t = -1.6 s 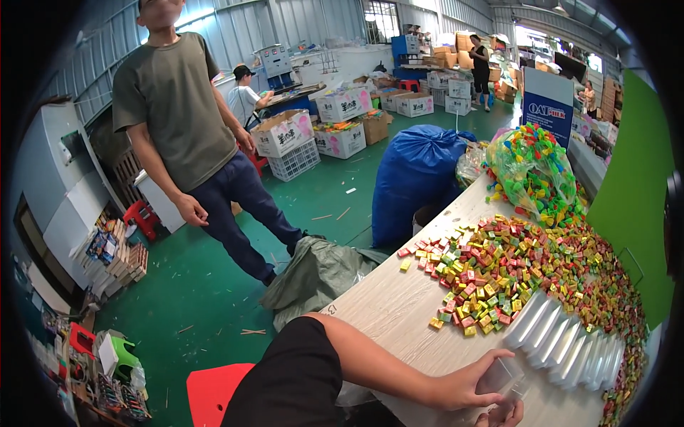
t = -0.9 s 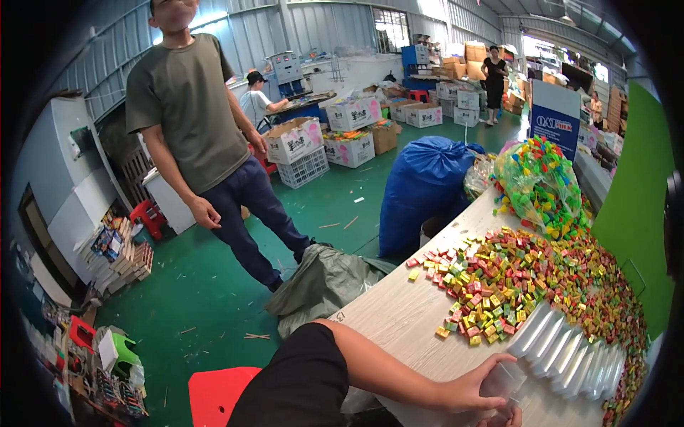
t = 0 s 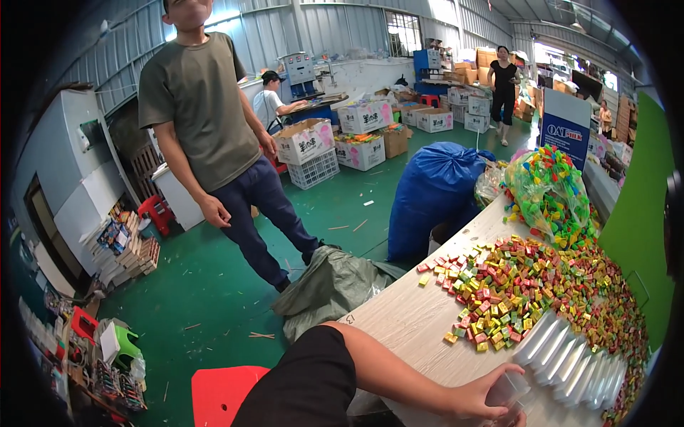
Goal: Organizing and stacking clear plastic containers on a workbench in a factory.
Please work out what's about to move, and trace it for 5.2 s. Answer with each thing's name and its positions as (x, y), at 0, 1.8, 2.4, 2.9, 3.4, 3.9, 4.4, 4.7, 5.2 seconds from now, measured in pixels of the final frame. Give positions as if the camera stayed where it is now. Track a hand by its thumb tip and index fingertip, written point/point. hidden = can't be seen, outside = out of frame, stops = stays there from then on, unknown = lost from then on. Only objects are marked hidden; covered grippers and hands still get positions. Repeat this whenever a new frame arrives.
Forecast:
thick stack of clear plastic trays: (504, 393) (501, 395) (484, 407) (441, 376) (459, 382) stops
thin stack of clear plastic trays: (515, 413) (512, 416) (512, 426) outside outside outside stops
left hand: (503, 412)/(523, 372) (503, 410)/(522, 365) (502, 396)/(518, 378) (454, 359)/(458, 341) outside outside/(511, 416) outside/(511, 418) stops
right hand: (488, 424)/(520, 412) (491, 425)/(519, 411) outside/(522, 415) outside outside outside stops

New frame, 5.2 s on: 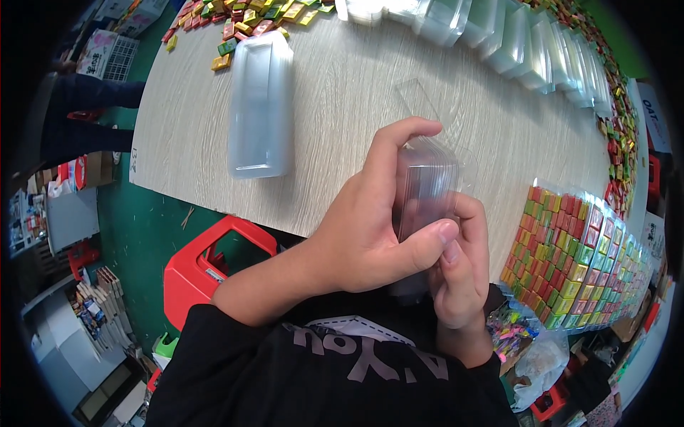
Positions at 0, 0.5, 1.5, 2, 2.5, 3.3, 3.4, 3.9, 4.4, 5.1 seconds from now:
right hand: (446, 245)/(430, 194) (435, 254)/(432, 194) (422, 257)/(431, 189) (431, 252)/(435, 190) (429, 249)/(432, 190) (430, 248)/(431, 188) (432, 247)/(434, 186) (432, 251)/(434, 187) (421, 260)/(431, 189) (403, 259)/(414, 196)

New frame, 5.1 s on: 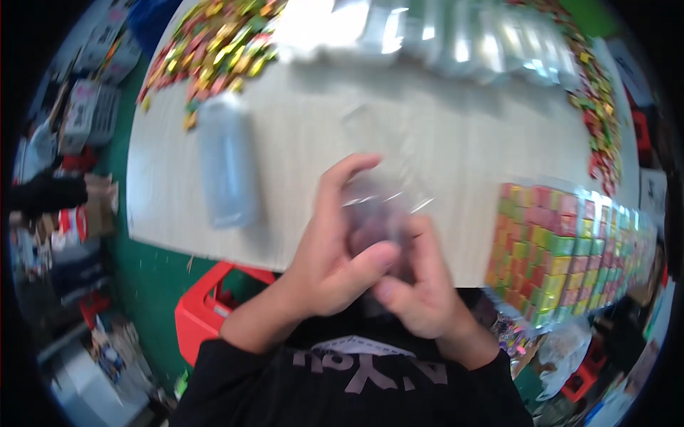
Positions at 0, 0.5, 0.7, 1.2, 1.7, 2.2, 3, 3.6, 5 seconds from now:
thin stack of clear plastic trays: (378, 226) (375, 232) (372, 228) (372, 232) (371, 228) (398, 284) (393, 303) (413, 224) (406, 217)
single clear plastic tray: (385, 152) (385, 152) (385, 152) (385, 152) (385, 152) (398, 176) (407, 179) hidden hidden
left hand: (395, 252)/(366, 156) (378, 250)/(350, 160) (376, 247)/(349, 158) unknown
right hand: (375, 283)/(379, 222) (369, 286)/(371, 230) (365, 286)/(365, 227) (368, 286)/(368, 225) (361, 291)/(368, 225) (391, 326)/(391, 265) (398, 341)/(390, 285) (422, 265)/(423, 217) (402, 250)/(411, 207)

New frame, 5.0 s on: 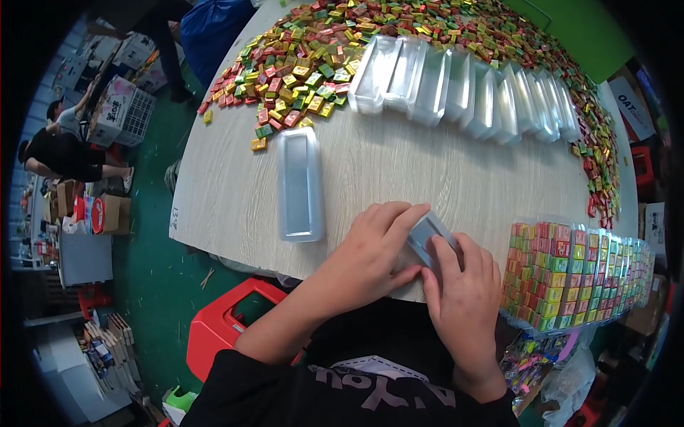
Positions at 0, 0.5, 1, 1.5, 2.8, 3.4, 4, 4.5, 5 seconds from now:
thick stack of clear plastic trays: (300, 185) (300, 185) (331, 186) (313, 229) (361, 231) (366, 236) stops
thin stack of clear plastic trays: (438, 246) (445, 232) (454, 244) stops
left hand: (412, 268)/(428, 207) (307, 234)/(281, 197) (319, 227)/(304, 192) (345, 257)/(302, 195) (390, 265)/(337, 192) (395, 268)/(343, 191) stops
right hand: (431, 274)/(442, 239) (436, 255)/(452, 216) (336, 237)/(353, 197) (347, 273)/(347, 251) (391, 277)/(389, 241) (410, 275)/(405, 243) (388, 288)/(394, 242) (385, 289)/(398, 240) (397, 284)/(405, 242)

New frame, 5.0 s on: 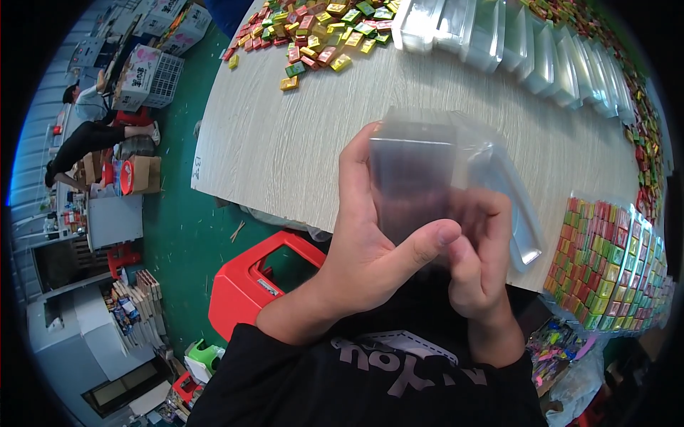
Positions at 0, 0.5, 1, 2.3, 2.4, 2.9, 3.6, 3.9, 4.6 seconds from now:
thick stack of clear plastic trays: (417, 181) (418, 181) (423, 179) (425, 184) (424, 186) (429, 196) (430, 191) stops
right hand: (444, 247)/(458, 197) (432, 252)/(450, 196) (436, 247)/(456, 196) (441, 244)/(462, 202) (440, 246)/(464, 203) (432, 246)/(463, 175) stops

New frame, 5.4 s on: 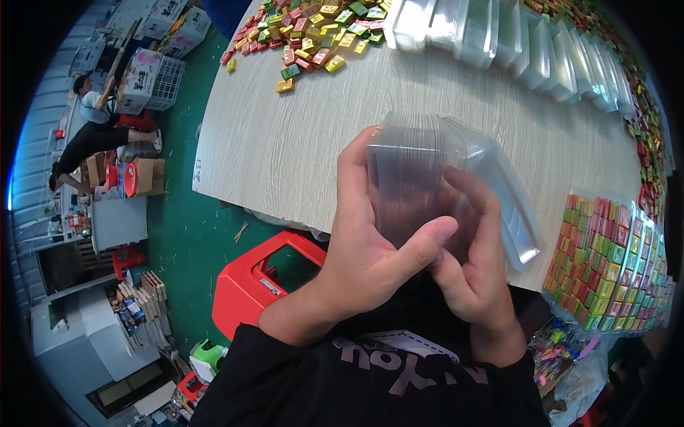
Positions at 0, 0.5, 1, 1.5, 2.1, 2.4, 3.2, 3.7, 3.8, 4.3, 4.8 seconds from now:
thick stack of clear plastic trays: (417, 185) (419, 188) (419, 191) (420, 190) (422, 188) (423, 189) (427, 192) stops
left hand: (443, 224)/(386, 127) (446, 234)/(388, 130) (430, 224)/(377, 131) (440, 229)/(384, 131) (437, 224)/(385, 132) (440, 224)/(387, 130) (444, 233)/(389, 131) (425, 223)/(386, 132) (432, 228)/(386, 133) (437, 226)/(384, 131) (443, 227)/(394, 133)
right hand: (430, 251)/(450, 170) (438, 251)/(453, 172) (438, 252)/(453, 174) (424, 262)/(451, 175) (436, 251)/(455, 171) (434, 253)/(455, 171) (428, 252)/(458, 172) (435, 255)/(461, 175) (432, 258)/(459, 176) (424, 260)/(456, 173) (422, 262)/(456, 172)

